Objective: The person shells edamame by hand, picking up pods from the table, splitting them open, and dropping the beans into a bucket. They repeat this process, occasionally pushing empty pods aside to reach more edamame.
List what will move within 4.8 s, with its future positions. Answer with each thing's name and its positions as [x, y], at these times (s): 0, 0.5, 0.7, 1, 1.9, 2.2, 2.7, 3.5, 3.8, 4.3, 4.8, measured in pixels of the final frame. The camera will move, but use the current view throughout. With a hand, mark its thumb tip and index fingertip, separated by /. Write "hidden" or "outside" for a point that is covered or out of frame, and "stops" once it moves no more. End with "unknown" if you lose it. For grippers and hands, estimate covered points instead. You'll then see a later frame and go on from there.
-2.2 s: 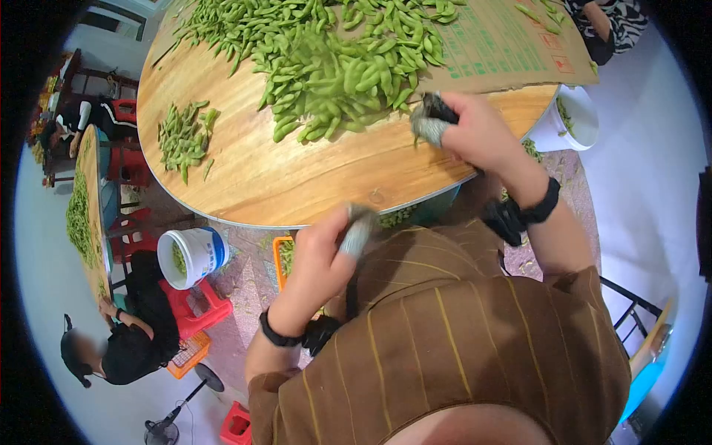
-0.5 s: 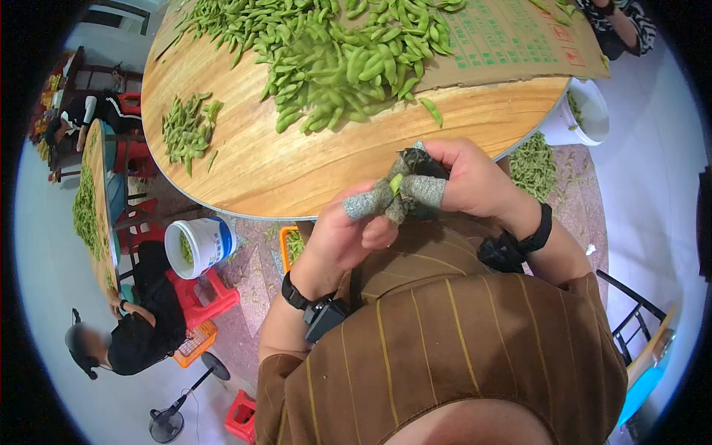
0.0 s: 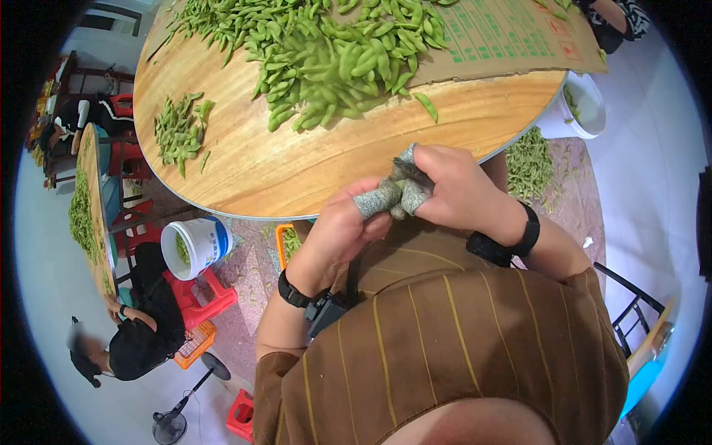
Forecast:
green edamame pod: [427, 106] [427, 106] [416, 133] [397, 175] [385, 176] [380, 171] [391, 175] hidden hidden hidden hidden
green edamame pod: hidden hidden hidden hidden hidden hidden hidden hidden [361, 99] [367, 147] [379, 177]
small black shelling knife: [413, 171] [426, 155] [425, 99] [426, 146] [412, 175] [410, 175] [421, 163] [386, 42] [394, 86] [396, 146] [401, 166]
left hand: [386, 186]/[399, 196] [305, 281]/[293, 280] [338, 261]/[326, 255] [401, 188]/[407, 180] [376, 189]/[390, 192] [369, 192]/[368, 183] [385, 207]/[388, 203] [348, 208]/[336, 182] [370, 136]/[381, 131] [368, 179]/[380, 166] [359, 200]/[360, 191]
right hand: [408, 190]/[407, 171] [420, 161]/[419, 149] [431, 111]/[431, 98] [405, 168]/[399, 161] [420, 192]/[387, 177] [418, 199]/[386, 185] [405, 184]/[405, 165] [375, 54]/[389, 38] [367, 107]/[372, 101] [397, 163]/[370, 148] [399, 172]/[372, 164]

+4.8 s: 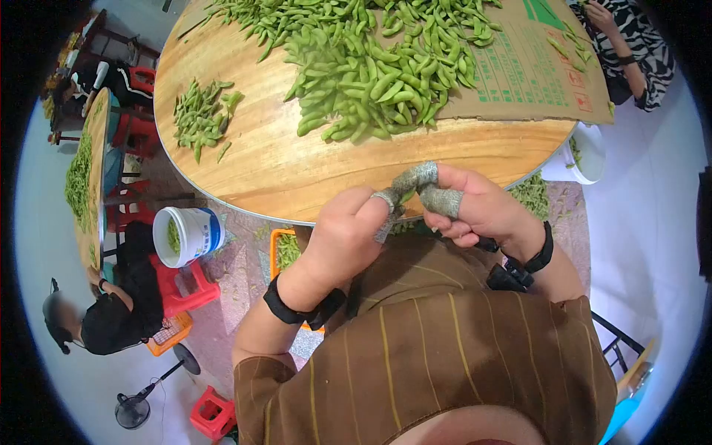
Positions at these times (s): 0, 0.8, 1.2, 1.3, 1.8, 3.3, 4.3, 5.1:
green edamame pod: [405, 197] [407, 182] [398, 173] [402, 179] [385, 192] hidden hidden hidden
green edamame pod: hidden hidden hidden hidden hidden [414, 220] [403, 198] [410, 190]
small black shelling knife: [427, 190] [429, 180] [423, 181] [424, 183] [435, 185] [445, 210] [427, 199] [438, 198]
left hand: [381, 216]/[385, 207] [403, 197]/[402, 191] [388, 193]/[389, 189] [392, 197]/[396, 192] [368, 221]/[382, 206] [391, 226]/[392, 211] [391, 217]/[412, 223] [387, 208]/[392, 202]
right hand: [426, 195]/[400, 184] [421, 187]/[399, 177] [429, 200]/[403, 182] [421, 193]/[401, 172] [429, 195]/[431, 178] [436, 219]/[433, 205] [431, 210]/[403, 193] [440, 217]/[416, 194]

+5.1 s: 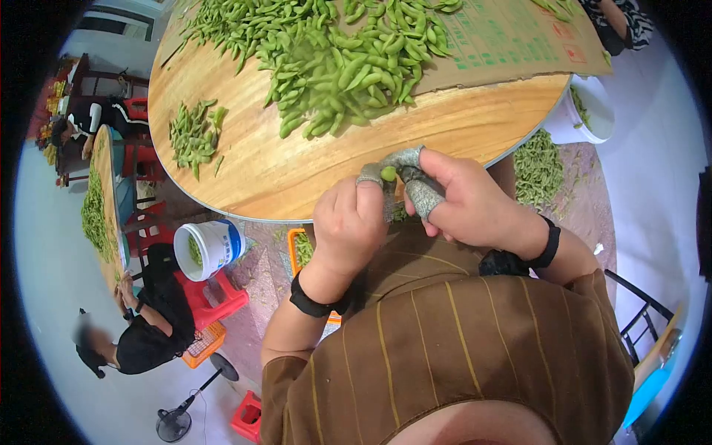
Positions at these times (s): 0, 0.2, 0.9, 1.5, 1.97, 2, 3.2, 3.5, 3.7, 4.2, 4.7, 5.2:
green edamame pod: [388, 174] [381, 163] [364, 181] [381, 191] [329, 269] [326, 272] hidden hidden hidden hidden hidden hidden
green edamame pod: hidden hidden hidden hidden hidden hidden [383, 157] [388, 166] [385, 174] [385, 157] [396, 191] hidden
small black shelling knife: [416, 178] [414, 171] [415, 194] [408, 179] [414, 160] [417, 135] [410, 165] [408, 168] [407, 174] [411, 163] [413, 188] [402, 190]
left hand: [371, 196]/[372, 189] [380, 175]/[378, 181] [356, 210]/[370, 197] [373, 202]/[379, 209] [330, 264]/[322, 258] [325, 273]/[317, 268] [382, 183]/[393, 175] [379, 184]/[383, 178] [368, 190]/[386, 187] [376, 174]/[377, 170] [373, 214]/[383, 207] [381, 228]/[389, 217]
right hand: [421, 198]/[393, 177] [417, 192]/[398, 178] [410, 201]/[407, 186] [390, 199]/[386, 188] [408, 167]/[405, 153] [410, 146]/[409, 133] [416, 186]/[400, 176] [408, 181]/[387, 165] [415, 189]/[386, 179] [421, 184]/[388, 163] [404, 203]/[398, 172] [405, 209]/[403, 188]

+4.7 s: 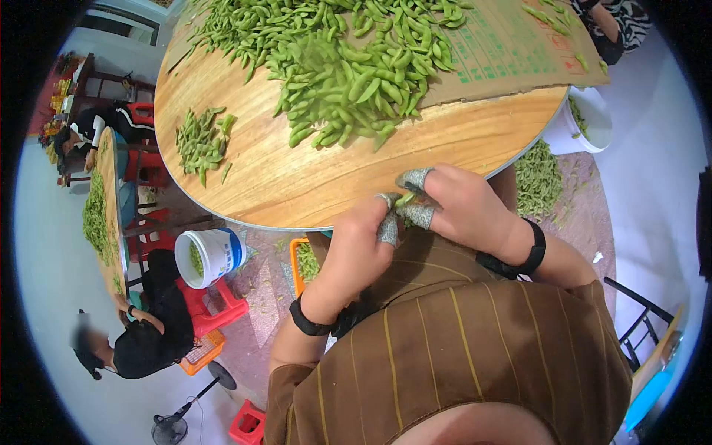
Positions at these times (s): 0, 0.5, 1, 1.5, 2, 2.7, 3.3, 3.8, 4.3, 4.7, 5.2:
green edamame pod: hidden hidden hidden hidden [382, 172] [383, 191] hidden hidden hidden hidden hidden
green edamame pod: hidden hidden hidden [382, 143] [382, 143] [382, 143] [382, 143] hidden hidden hidden [374, 183]
small black shelling knife: [421, 197] [409, 199] [401, 178] [409, 167] [407, 178] [415, 184] [393, 200] [381, 134] [409, 168] [407, 168] [394, 186]
left hand: [381, 222]/[390, 215] [388, 236]/[396, 225] [305, 283]/[307, 274] [363, 207]/[368, 189] [380, 195]/[388, 189] [359, 192]/[381, 201] [376, 207]/[386, 218] [313, 289]/[306, 282] [374, 195]/[389, 197] [365, 210]/[380, 207] [369, 205]/[376, 200]
right hand: [412, 211]/[407, 182] [412, 218]/[410, 198] [401, 189]/[396, 174] [400, 188]/[404, 168] [414, 194]/[391, 176] [398, 197]/[383, 184] [400, 213]/[401, 198] [390, 148]/[394, 136] [386, 198]/[383, 187] [384, 196]/[372, 182] [396, 199]/[371, 179]

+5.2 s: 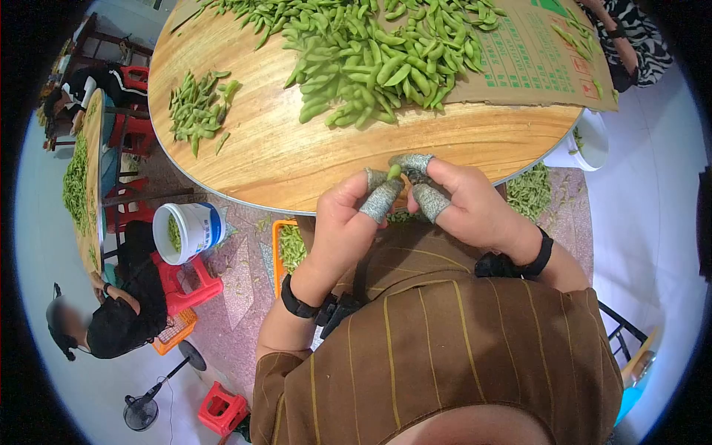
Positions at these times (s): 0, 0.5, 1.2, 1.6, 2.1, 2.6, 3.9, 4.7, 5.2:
green edamame pod: [394, 172] [398, 196] [415, 195] [404, 191] [388, 177] [305, 223] hidden hidden hidden
green edamame pod: hidden hidden hidden hidden hidden hidden [397, 157] [408, 168] [397, 174]
small black shelling knife: [421, 178] [429, 197] [433, 173] [433, 167] [436, 165] [414, 90] [426, 161] [430, 171] [434, 175]
left hand: [389, 195]/[397, 190] [375, 188]/[404, 203] [394, 188]/[413, 205] [379, 184]/[412, 204] [360, 177]/[390, 184] [283, 224]/[302, 226] [393, 181]/[405, 182] [389, 189]/[385, 190] [392, 195]/[403, 191]
right hand: [421, 193]/[397, 167] [422, 205]/[395, 186] [423, 204]/[415, 184] [419, 188]/[411, 188] [418, 188]/[405, 186] [414, 100]/[408, 79] [433, 182]/[417, 169] [431, 188]/[405, 172] [434, 193]/[428, 171]

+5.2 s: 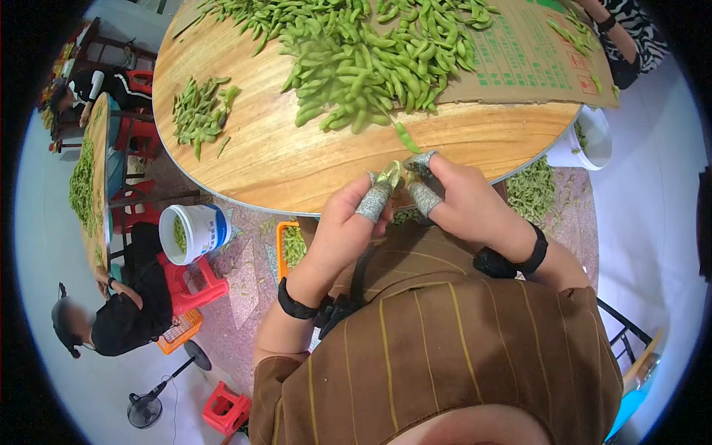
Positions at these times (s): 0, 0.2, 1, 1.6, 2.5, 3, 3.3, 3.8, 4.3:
green edamame pod: [390, 175] [388, 175] [398, 134] [416, 231] [345, 235] [315, 238] [315, 238] [305, 244] hidden
green edamame pod: [407, 138] [407, 138] [407, 138] [407, 138] [399, 130] hidden hidden hidden [402, 197]
small black shelling knife: [424, 175] [424, 179] [440, 91] [436, 152] [400, 122] [343, 213] [360, 218] [388, 224] [413, 194]
left hand: [382, 196]/[394, 191] [378, 192]/[389, 194] [374, 151]/[391, 145] [411, 237]/[409, 232] [329, 250]/[336, 249] [300, 283]/[302, 278] [287, 261]/[292, 253] [278, 234]/[298, 228] [314, 241]/[310, 234]
right hand: [425, 193]/[418, 172] [419, 192]/[414, 176] [415, 110]/[412, 116] [431, 166]/[438, 157] [408, 142]/[412, 129] [367, 216]/[363, 209] [389, 236]/[384, 224] [400, 230]/[392, 219] [397, 209]/[393, 194]

